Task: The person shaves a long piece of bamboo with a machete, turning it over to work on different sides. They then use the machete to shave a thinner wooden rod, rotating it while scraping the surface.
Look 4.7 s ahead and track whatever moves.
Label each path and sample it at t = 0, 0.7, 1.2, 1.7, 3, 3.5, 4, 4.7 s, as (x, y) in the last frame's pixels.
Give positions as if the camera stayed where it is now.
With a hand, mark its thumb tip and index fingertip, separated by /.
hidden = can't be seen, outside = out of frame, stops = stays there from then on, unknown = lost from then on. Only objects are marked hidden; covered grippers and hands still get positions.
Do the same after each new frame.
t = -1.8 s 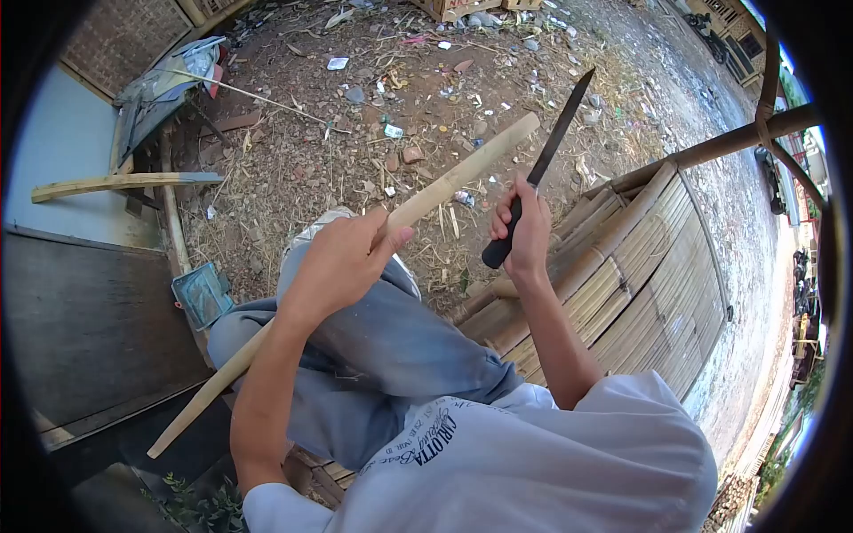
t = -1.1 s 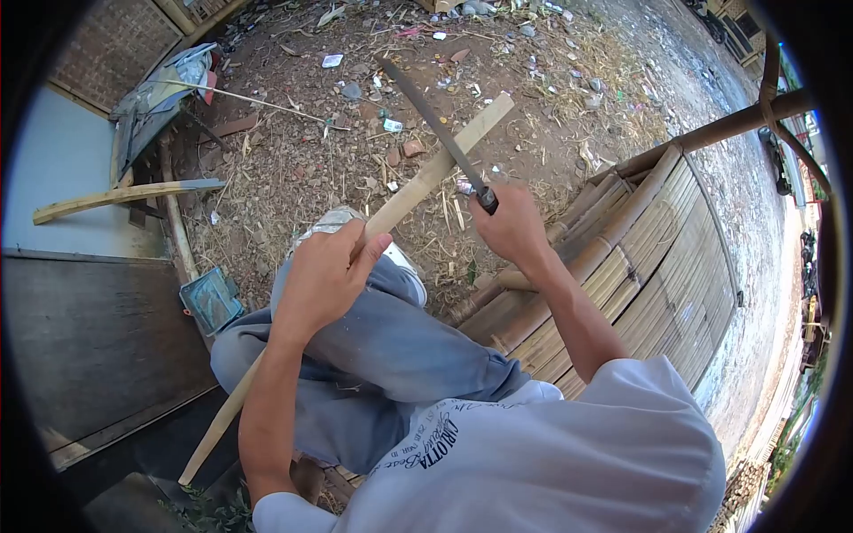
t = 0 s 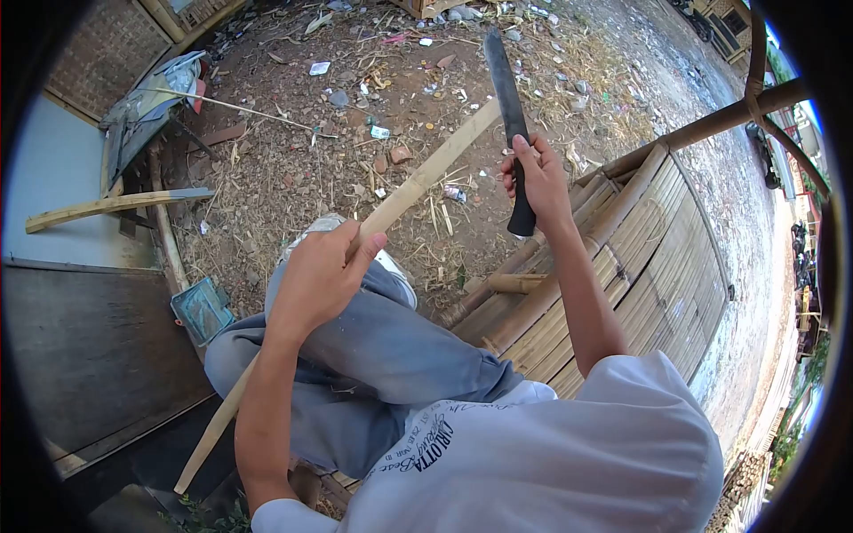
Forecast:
black-handled machete: (514, 127) (490, 126) (481, 118) (472, 117) (396, 165) (390, 166) (394, 165) (435, 139)
right hand: (514, 131)/(511, 147) (494, 132)/(493, 163) (482, 131)/(482, 163) (470, 132)/(469, 167) (439, 225)/(432, 176) (428, 221)/(408, 179) (432, 213)/(416, 174) (476, 193)/(492, 206)

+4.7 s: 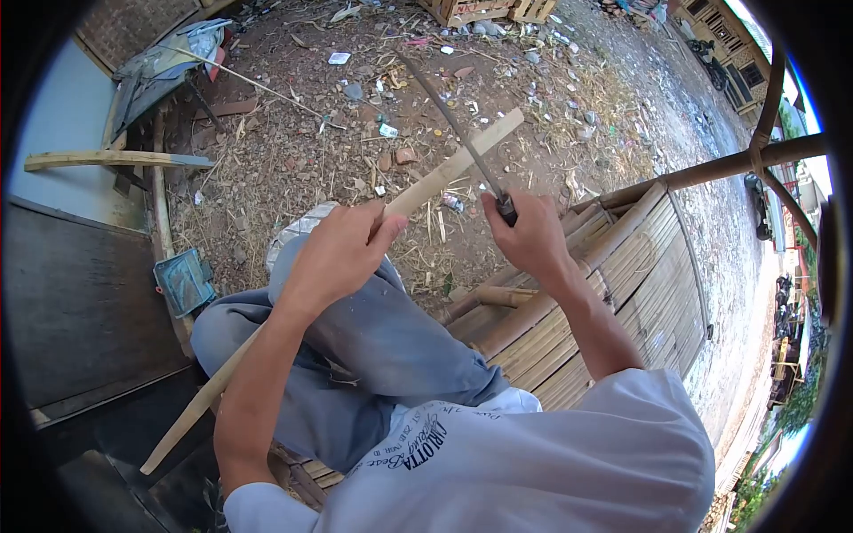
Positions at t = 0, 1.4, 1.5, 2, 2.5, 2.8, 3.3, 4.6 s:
black-handled machete: (465, 141) (462, 132) (438, 143) (416, 165) (407, 157) (392, 180) (417, 165) (444, 143)
right hand: (496, 198)/(508, 213) (495, 180)/(505, 189) (488, 201)/(499, 208) (471, 210)/(484, 217) (465, 204)/(477, 209) (460, 216)/(474, 221) (470, 214)/(484, 218) (465, 194)/(476, 204)

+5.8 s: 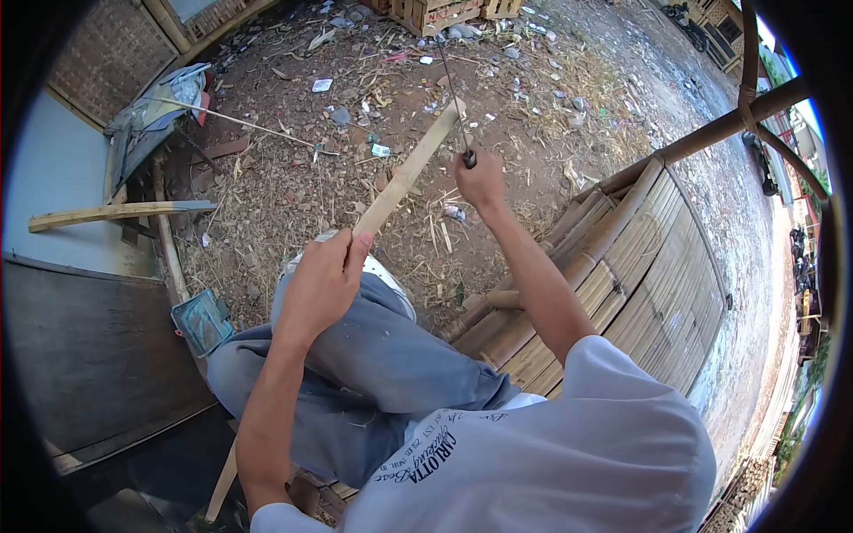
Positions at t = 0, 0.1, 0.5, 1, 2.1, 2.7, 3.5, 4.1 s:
long flat bamboo strip: (365, 228) (369, 228) (380, 221) (381, 223) (368, 226) (374, 249) (373, 253) (381, 241)
black-handled machete: (456, 104) (472, 102) (445, 155) (494, 98) (471, 112) (435, 136) (488, 118) (390, 191)
left hand: (368, 227)/(348, 256) (367, 230)/(348, 260) (365, 219)/(357, 258) (371, 224)/(358, 258) (362, 230)/(347, 257) (364, 271)/(356, 250) (368, 269)/(359, 265) (379, 255)/(365, 259)
right hand: (457, 151)/(463, 161) (466, 133)/(473, 148) (427, 197)/(431, 212) (476, 136)/(478, 150) (463, 167)/(470, 180) (481, 185)/(492, 190) (496, 166)/(506, 179) (448, 216)/(459, 217)

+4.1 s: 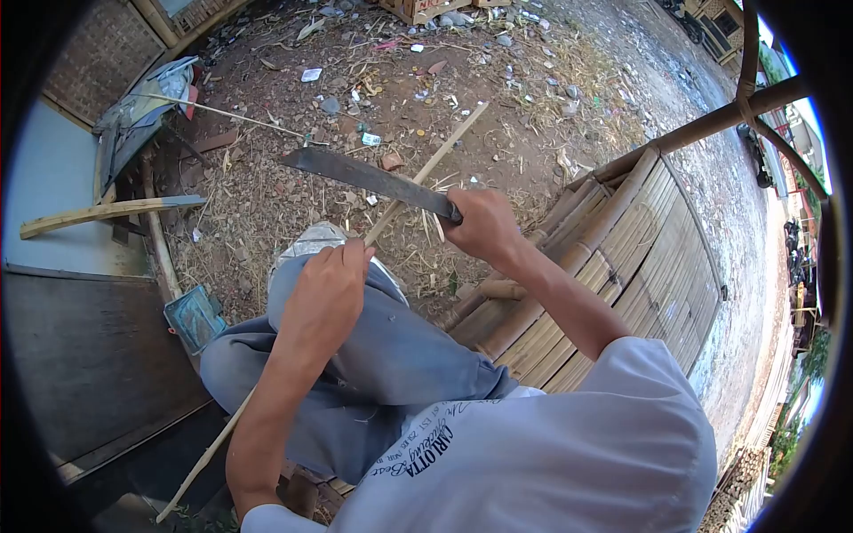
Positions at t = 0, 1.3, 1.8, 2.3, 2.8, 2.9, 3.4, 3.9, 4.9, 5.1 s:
long flat bamboo strip: (372, 236) (354, 239) (357, 230) (360, 237) (362, 236) (361, 238) (353, 228) (359, 232) stops
black-handled machete: (381, 183) (485, 94) (360, 165) (357, 178) (357, 184) (386, 134) (351, 151) (380, 166) (490, 82) (449, 109)
left hand: (371, 250)/(356, 255) (351, 247)/(336, 262) (357, 237)/(342, 253) (356, 241)/(341, 258) (359, 243)/(343, 257) (358, 246)/(340, 258) (352, 234)/(337, 254) (349, 234)/(339, 255) stops
right hand: (441, 207)/(453, 209) (499, 155)/(513, 169) (414, 219)/(428, 220) (425, 220)/(441, 221) (441, 202)/(458, 209) (446, 181)/(462, 191) (403, 206)/(419, 207) (415, 217)/(431, 220) (469, 134)/(476, 147) (448, 169)/(458, 181)

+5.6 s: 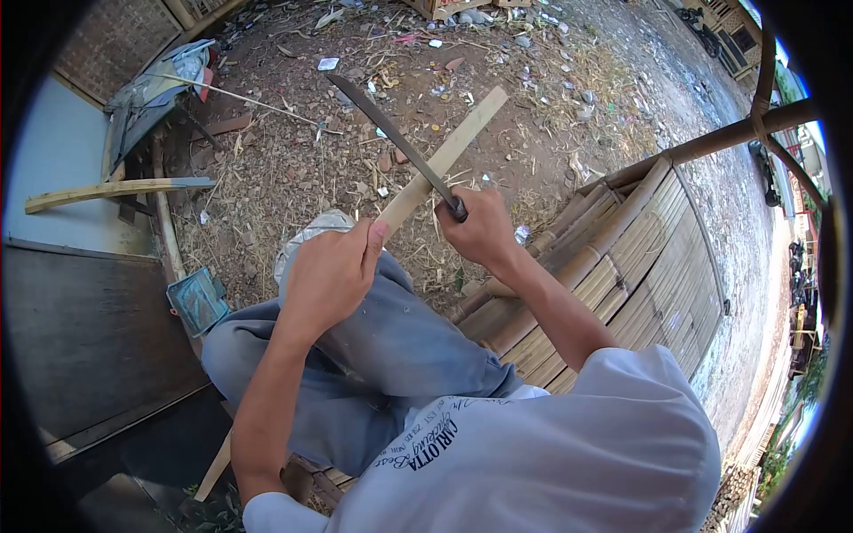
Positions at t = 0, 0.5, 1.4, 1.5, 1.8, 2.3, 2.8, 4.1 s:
black-handled machete: (403, 145) (387, 163) (575, 106) (552, 105) (392, 166) (391, 166) (508, 141) (477, 130)
right hand: (439, 207)/(450, 210) (440, 212)/(451, 214) (562, 143)/(567, 161) (548, 158)/(554, 175) (438, 223)/(450, 227) (427, 230)/(442, 233) (508, 160)/(502, 174) (484, 139)/(479, 172)

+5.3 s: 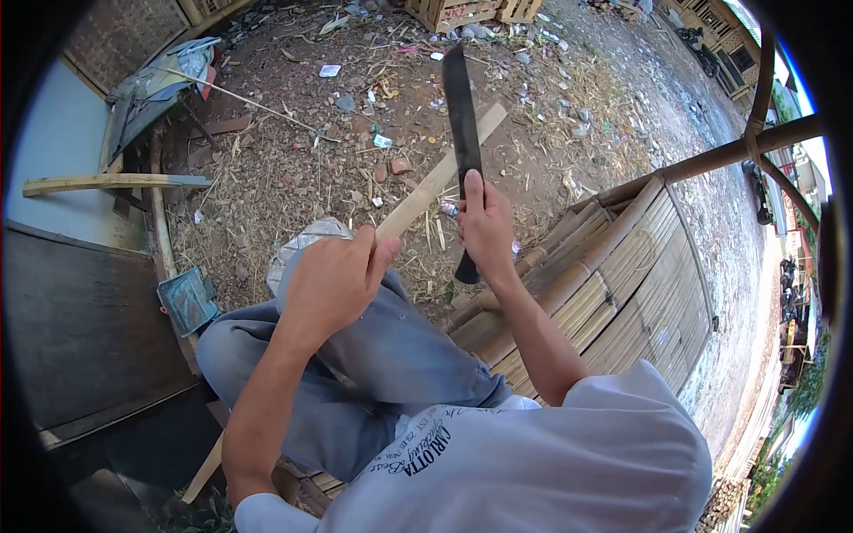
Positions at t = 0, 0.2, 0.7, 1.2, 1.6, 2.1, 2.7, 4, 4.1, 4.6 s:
black-handled machete: (468, 157) (491, 143) (456, 172) (480, 148) (464, 160) (473, 158) (459, 168) (445, 182) (458, 166) (443, 184)
right hand: (471, 170)/(458, 204) (488, 161)/(473, 194) (460, 188)/(450, 221) (482, 156)/(462, 190) (464, 175)/(452, 209) (473, 169)/(463, 201) (463, 184)/(453, 218) (450, 195)/(445, 230) (464, 177)/(458, 210) (454, 192)/(450, 224)

